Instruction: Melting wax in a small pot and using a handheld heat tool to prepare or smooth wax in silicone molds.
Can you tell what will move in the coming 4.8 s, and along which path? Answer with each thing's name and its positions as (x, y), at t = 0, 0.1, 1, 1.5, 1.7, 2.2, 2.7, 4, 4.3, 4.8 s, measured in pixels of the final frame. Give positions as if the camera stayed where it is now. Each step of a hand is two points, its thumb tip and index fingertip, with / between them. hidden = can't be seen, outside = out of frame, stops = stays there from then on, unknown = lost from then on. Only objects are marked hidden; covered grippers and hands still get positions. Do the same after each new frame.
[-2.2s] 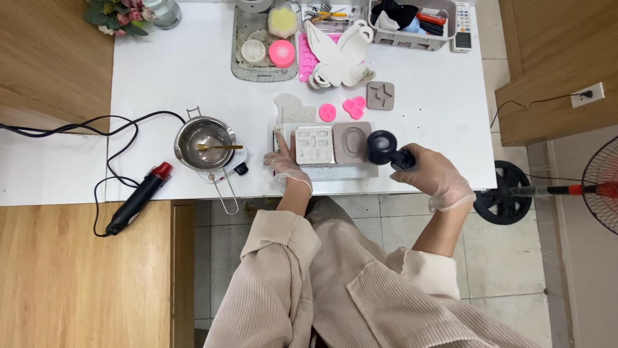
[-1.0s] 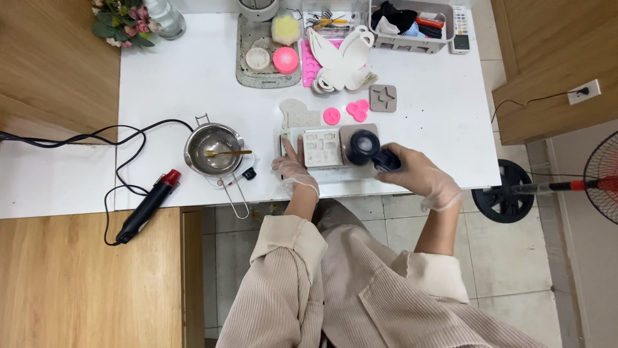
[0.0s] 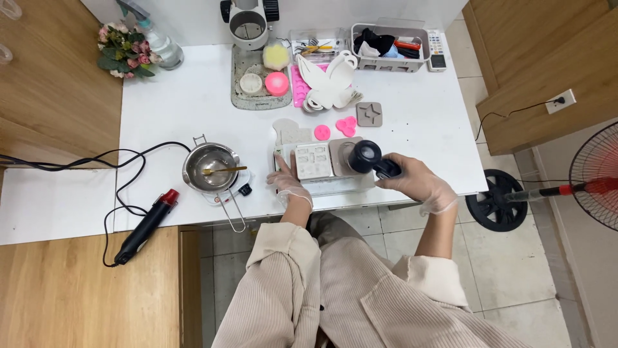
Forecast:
black handheld mini fan: (373, 160) (381, 165) (377, 165) (380, 166) (377, 148) (377, 150) (374, 151) (376, 157) (371, 171) (378, 167)
right hand: (378, 186)/(379, 165) (385, 191)/(389, 169) (382, 188)/(387, 169) (385, 191)/(390, 170) (377, 174)/(384, 152) (376, 174)/(382, 156) (374, 178)/(377, 158) (377, 181)/(383, 163) (378, 194)/(380, 174) (383, 192)/(389, 170)

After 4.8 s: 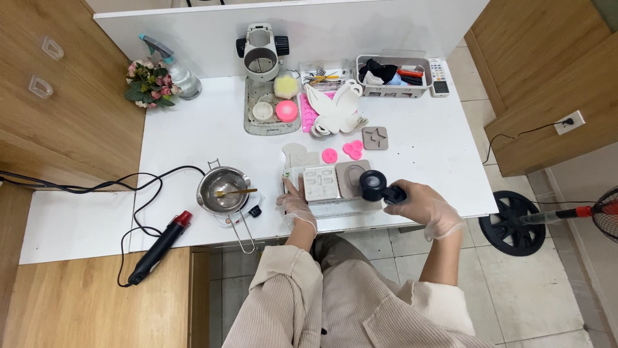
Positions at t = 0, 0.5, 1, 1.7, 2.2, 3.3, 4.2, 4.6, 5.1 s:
black handheld mini fan: (380, 189) (378, 189) (366, 166) (364, 177) (372, 170) (375, 178) (374, 175) (379, 167) (380, 170)
right hand: (386, 212)/(391, 192) (385, 213)/(391, 192) (366, 187)/(377, 171) (366, 199)/(371, 179) (372, 192)/(379, 176) (378, 200)/(383, 184) (374, 196)/(381, 181) (377, 190)/(385, 175) (378, 192)/(386, 178)

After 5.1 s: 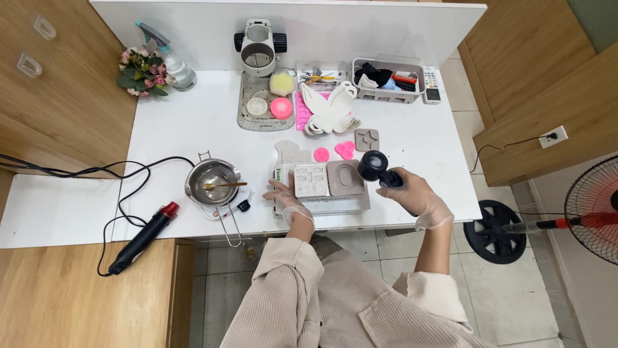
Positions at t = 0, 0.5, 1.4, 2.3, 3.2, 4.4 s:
black handheld mini fan: (380, 171) (374, 172) (375, 176) (376, 173) (378, 177) (361, 165)
left hand: (290, 201)/(288, 172) (284, 215)/(291, 177) (288, 201)/(291, 171) (293, 202)/(289, 172) (292, 202)/(292, 171) (284, 206)/(292, 172)
right hand: (378, 193)/(385, 180) (374, 194)/(379, 180) (374, 198)/(382, 183) (375, 196)/(381, 177) (379, 200)/(387, 182) (360, 188)/(370, 171)

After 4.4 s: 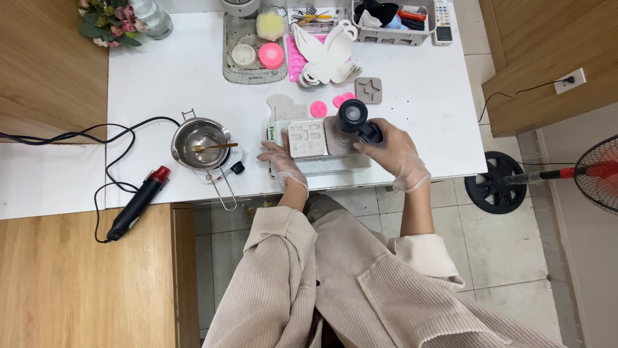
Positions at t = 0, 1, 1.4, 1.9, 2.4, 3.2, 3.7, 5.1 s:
black handheld mini fan: (358, 122) (353, 138) (367, 144) (369, 129) (367, 128) (324, 144) (334, 158) (314, 163)
right hand: (357, 148)/(368, 128) (353, 160)/(360, 140) (370, 168)/(375, 150) (366, 153)/(378, 137) (362, 151)/(373, 134) (323, 168)/(333, 145) (328, 179)/(342, 160) (303, 178)/(315, 165)

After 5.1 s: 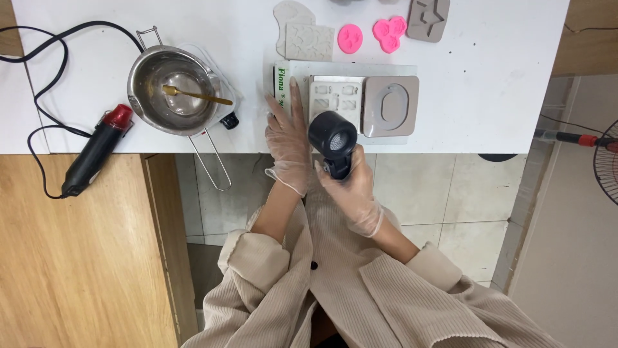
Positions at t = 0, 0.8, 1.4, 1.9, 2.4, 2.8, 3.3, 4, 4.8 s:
black handheld mini fan: (334, 147) (348, 157) (353, 153) (345, 153) (344, 158) (377, 148) (378, 143) (380, 147) (439, 142)
left hand: (285, 125)/(289, 84) (285, 130)/(288, 90) (285, 129)/(288, 90) (295, 127)/(289, 88) (287, 126)/(291, 85) (307, 146)/(289, 87) (300, 118)/(292, 67) (296, 114)/(285, 58) (294, 116)/(293, 54)
right hand: (317, 167)/(336, 150) (330, 177)/(346, 161) (334, 172)/(351, 154) (328, 173)/(345, 154) (330, 177)/(347, 156) (355, 169)/(371, 154) (358, 165)/(373, 145) (360, 165)/(372, 146) (418, 148)/(425, 139)

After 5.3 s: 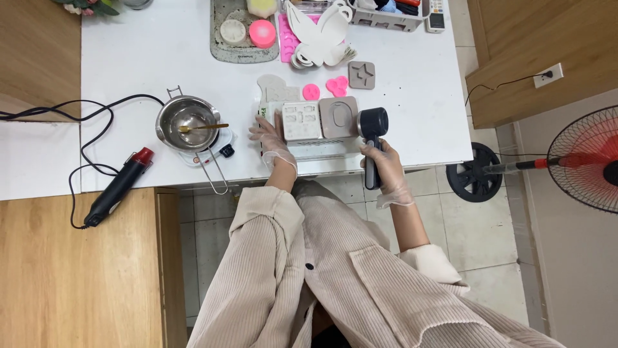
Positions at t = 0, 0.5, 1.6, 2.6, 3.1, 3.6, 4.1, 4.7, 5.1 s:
black handheld mini fan: (372, 139) (370, 136) (370, 136) (381, 132) (377, 130) stops
left hand: (274, 151)/(274, 113) (273, 154)/(275, 112) (273, 152)/(276, 111) (274, 156)/(280, 118) (301, 162)/(270, 117) (307, 157)/(276, 112) (304, 152)/(275, 103) stops
right hand: (364, 146)/(364, 144) (367, 135)/(362, 139) (370, 135)/(360, 136) (375, 132)/(372, 125) (371, 132)/(364, 124) (368, 132)/(362, 124) (372, 131)/(366, 125) (367, 128)/(362, 121) (367, 130)/(366, 126)

